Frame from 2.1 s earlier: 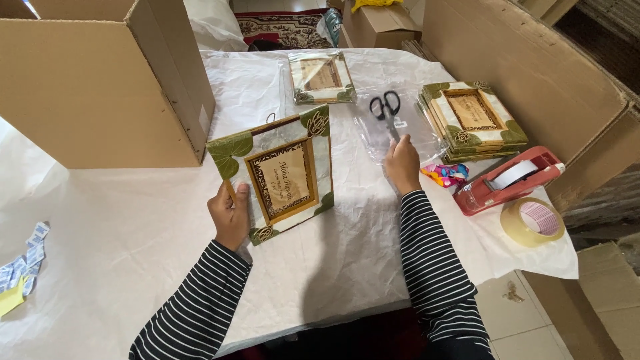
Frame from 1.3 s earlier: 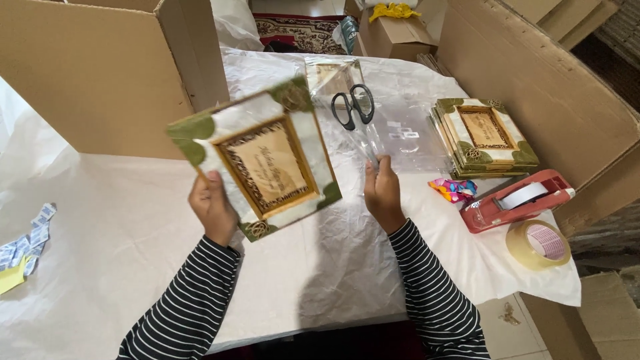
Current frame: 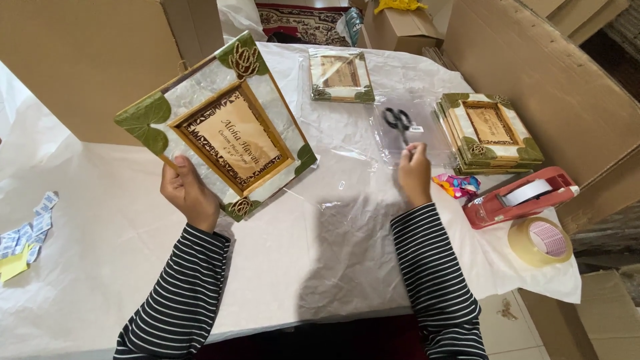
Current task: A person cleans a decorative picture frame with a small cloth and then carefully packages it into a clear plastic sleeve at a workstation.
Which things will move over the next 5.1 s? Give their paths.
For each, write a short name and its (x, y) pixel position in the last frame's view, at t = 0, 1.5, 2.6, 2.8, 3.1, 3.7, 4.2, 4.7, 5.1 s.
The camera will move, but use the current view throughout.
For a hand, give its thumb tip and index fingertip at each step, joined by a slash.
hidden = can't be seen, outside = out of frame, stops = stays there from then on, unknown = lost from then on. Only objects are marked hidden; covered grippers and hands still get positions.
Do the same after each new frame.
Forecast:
green-cornered picture frame: (233, 136) (233, 138) (225, 138) (222, 137) (225, 138) (228, 133) (228, 133) (242, 139) (297, 174)
black-handled scissors: (402, 131) (412, 143) stops
clear plastic sleeve: (345, 180) (333, 210) (328, 233) (323, 238) (320, 241) (350, 216) (336, 205) (324, 206) (327, 236)
left hand: (177, 156)/(192, 179) (179, 153)/(196, 171) (169, 150)/(187, 173) (167, 151)/(182, 174) (171, 152)/(187, 171) (174, 151)/(190, 171) (172, 149)/(187, 171) (186, 145)/(196, 168) (245, 153)/(250, 177)
right hand: (401, 153)/(404, 152) (351, 174)/(368, 156) (367, 183)/(371, 155) (369, 215)/(363, 182) (363, 211)/(358, 188) (378, 208)/(395, 181) (360, 187)/(370, 159) (347, 181)/(363, 151) (345, 187)/(342, 176)

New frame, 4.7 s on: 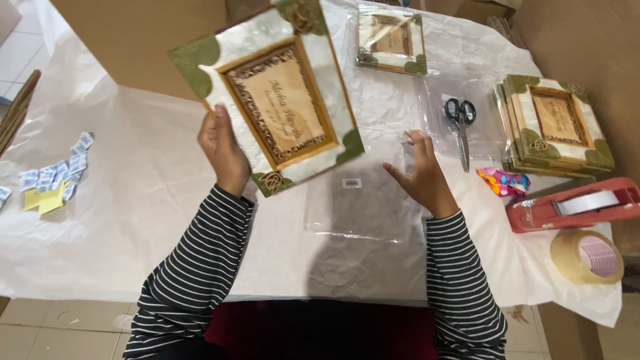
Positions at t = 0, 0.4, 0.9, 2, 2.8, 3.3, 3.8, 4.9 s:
green-cornered picture frame: (278, 103) (332, 149) (396, 128) (474, 108) (487, 106) (520, 105) (529, 108) (372, 316)
clear plastic sleeve: (355, 187) (355, 220) (355, 220) (366, 168) (372, 156) (386, 165) (383, 159) (363, 170)
left hand: (218, 102)/(227, 129) (281, 120)/(283, 148) (316, 161)/(335, 160) (333, 203)/(347, 197) (337, 185)/(343, 183) (346, 196)/(357, 191) (332, 196)/(346, 186) (322, 203)/(349, 184)
right hand: (384, 163)/(407, 132) (381, 169)/(378, 156) (435, 148)/(428, 162) (506, 143)/(493, 147) (517, 134)/(497, 138) (542, 143)/(524, 146) (538, 147)/(552, 149) (410, 293)/(398, 272)

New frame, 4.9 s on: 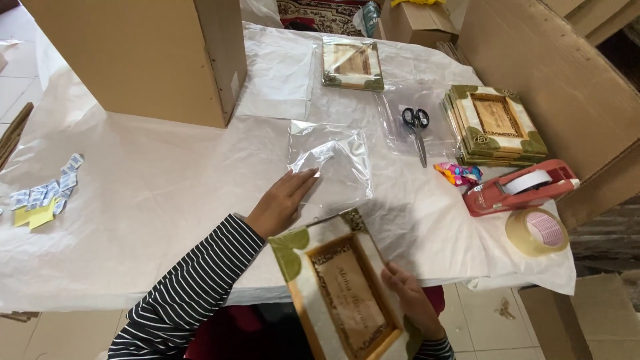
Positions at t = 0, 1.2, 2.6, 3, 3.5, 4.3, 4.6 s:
green-cornered picture frame: (352, 298) (350, 276) (355, 274) (353, 275) (350, 273) stops
left hand: (298, 197)/(319, 176) (314, 217)/(327, 191) (298, 209)/(311, 200) (303, 208)/(303, 201) (300, 202)/(301, 196) (293, 208)/(298, 192) (292, 207)/(298, 193)
right hand: (383, 271)/(373, 257) (386, 261)/(387, 251) (393, 267)/(392, 253) (392, 269)/(392, 255) (389, 267)/(389, 255) stops

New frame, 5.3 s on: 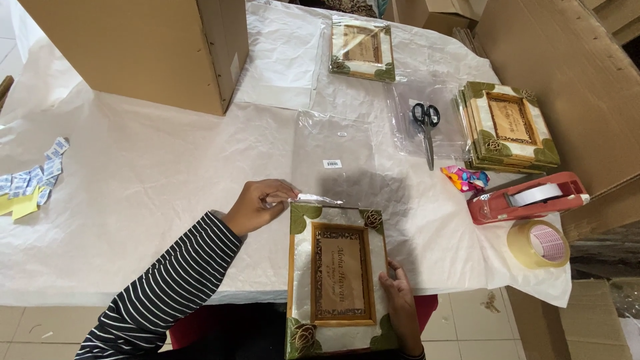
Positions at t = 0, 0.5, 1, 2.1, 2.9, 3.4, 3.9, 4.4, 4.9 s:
green-cornered picture frame: (342, 274) (341, 273) (339, 276) (339, 271) (336, 268) (333, 268) (333, 268) (325, 265) (324, 266)
clear plastic sleeve: (335, 160) (337, 160) (335, 159) (329, 156) (326, 155) (329, 154) (330, 155) (324, 153) (319, 152)
left hand: (286, 202)/(297, 199) (296, 208)/(298, 193) (300, 205)/(295, 195) (289, 195)/(290, 188) (288, 194)/(287, 190) (284, 198)/(287, 195) (285, 196)/(290, 187) (280, 195)/(284, 183) (277, 195)/(281, 180)
right hand: (383, 274)/(383, 259) (382, 273)/(381, 257) (379, 274)/(377, 259) (379, 272)/(379, 256) (378, 270)/(378, 257) (375, 271)/(380, 254) (373, 272)/(380, 255) (359, 273)/(371, 255) (355, 234)/(367, 206)

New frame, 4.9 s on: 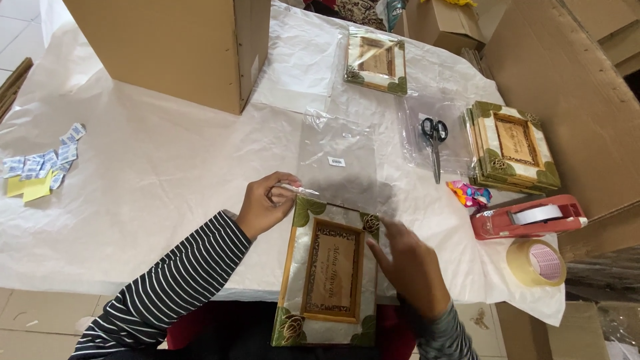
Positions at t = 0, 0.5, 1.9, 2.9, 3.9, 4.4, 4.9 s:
left hand: (293, 198)/(299, 184) (291, 200)/(297, 179) (306, 210)/(297, 176) stops
right hand: (368, 243)/(381, 216) (308, 203)/(307, 194) (314, 197)/(307, 196) (337, 206)/(317, 192) (323, 195)/(319, 190) (313, 195)/(316, 195) (314, 193)/(317, 195)

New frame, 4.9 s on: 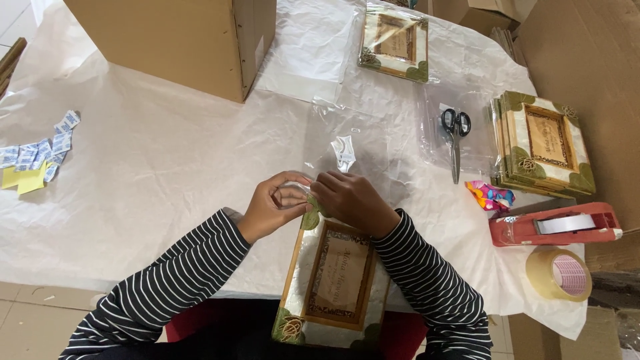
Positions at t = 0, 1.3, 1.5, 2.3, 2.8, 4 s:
left hand: (311, 208)/(309, 183) (303, 200)/(308, 181) (303, 198)/(308, 180) (312, 198)/(310, 181) (307, 193)/(303, 183) (310, 200)/(301, 181)
right hand: (317, 192)/(320, 194) (395, 204)/(394, 201) (391, 206)/(393, 202) (398, 203)/(398, 202) (397, 203)/(398, 202) (400, 212)/(395, 205)

